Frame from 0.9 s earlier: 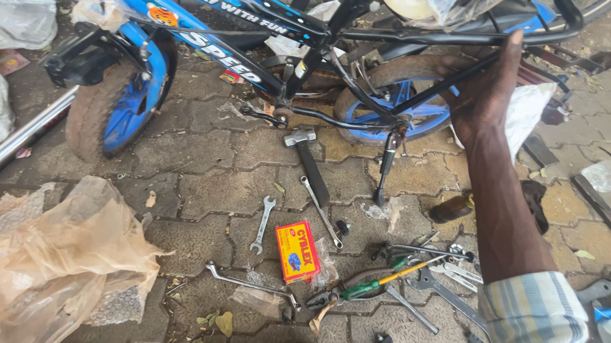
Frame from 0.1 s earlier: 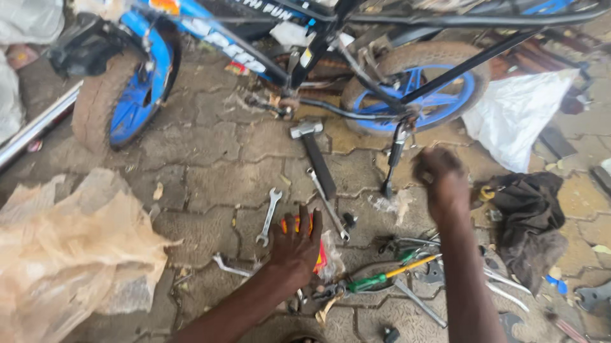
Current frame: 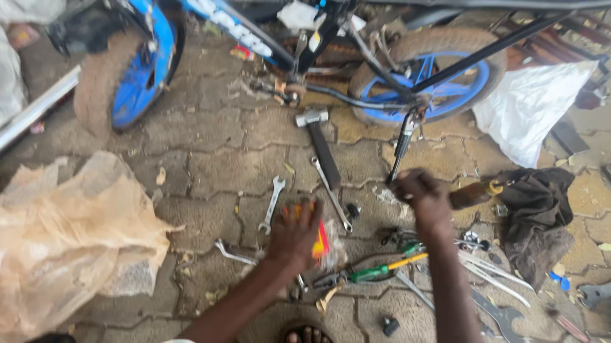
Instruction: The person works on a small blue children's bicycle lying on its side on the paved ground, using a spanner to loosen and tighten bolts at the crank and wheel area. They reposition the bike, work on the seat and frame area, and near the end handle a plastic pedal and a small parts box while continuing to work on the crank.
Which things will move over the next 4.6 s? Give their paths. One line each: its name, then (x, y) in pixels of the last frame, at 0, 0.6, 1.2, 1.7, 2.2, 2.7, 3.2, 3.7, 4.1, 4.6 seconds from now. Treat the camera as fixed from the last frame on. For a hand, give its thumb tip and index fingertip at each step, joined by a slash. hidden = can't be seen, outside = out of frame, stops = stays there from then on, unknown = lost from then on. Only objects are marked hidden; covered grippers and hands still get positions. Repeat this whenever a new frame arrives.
red and yellow Cyblex cardboard box: (310, 233) (315, 211) (316, 211) (297, 194) (287, 191) (280, 191) (297, 203) (98, 161) (84, 173) (84, 173)
black plastic pedals: hidden hidden hidden (302, 194) (297, 190) (290, 192) (311, 213) (320, 239) (299, 196) (292, 207)
clear plastic pedal wrapper: hidden hidden hidden hidden hidden hidden hidden (316, 239) (289, 191) (282, 197)
left hand: (314, 263)/(315, 195) (318, 247)/(312, 177) (314, 252)/(307, 178) (308, 235)/(281, 161) (304, 229)/(273, 156) (260, 186)/(295, 188) (275, 190)/(281, 204) (110, 173)/(117, 160) (291, 188)/(285, 177) (262, 182)/(283, 193)
right hand: (405, 176)/(402, 181) (321, 217)/(330, 187) (345, 209)/(337, 186) (312, 212)/(312, 201) (297, 220)/(308, 199) (298, 222)/(307, 214) (310, 234)/(313, 236) (355, 232)/(349, 228) (326, 197)/(325, 189) (308, 211)/(311, 197)

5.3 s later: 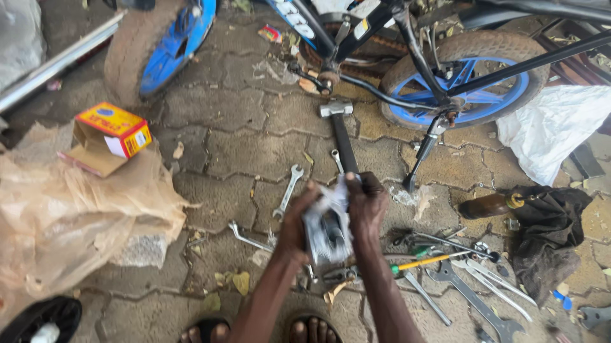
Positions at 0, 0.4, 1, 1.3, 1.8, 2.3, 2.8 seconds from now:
black plastic pedals: (327, 232) (323, 190) (312, 194) (327, 194) (324, 194) (359, 206) (396, 184)
clear plastic pedal wrapper: (327, 222) (324, 176) (307, 190) (326, 191) (319, 183) (61, 143) (68, 132)
left hand: (313, 185)/(332, 193) (295, 151)/(317, 156) (288, 164)/(306, 166) (313, 160)/(304, 167) (294, 169)/(302, 176) (22, 155)/(14, 152) (282, 130)/(272, 116)
right hand: (348, 180)/(346, 184) (369, 190)/(368, 177) (324, 238)/(316, 232) (341, 200)/(344, 180) (332, 200)/(335, 181) (383, 214)/(375, 197) (410, 179)/(403, 171)

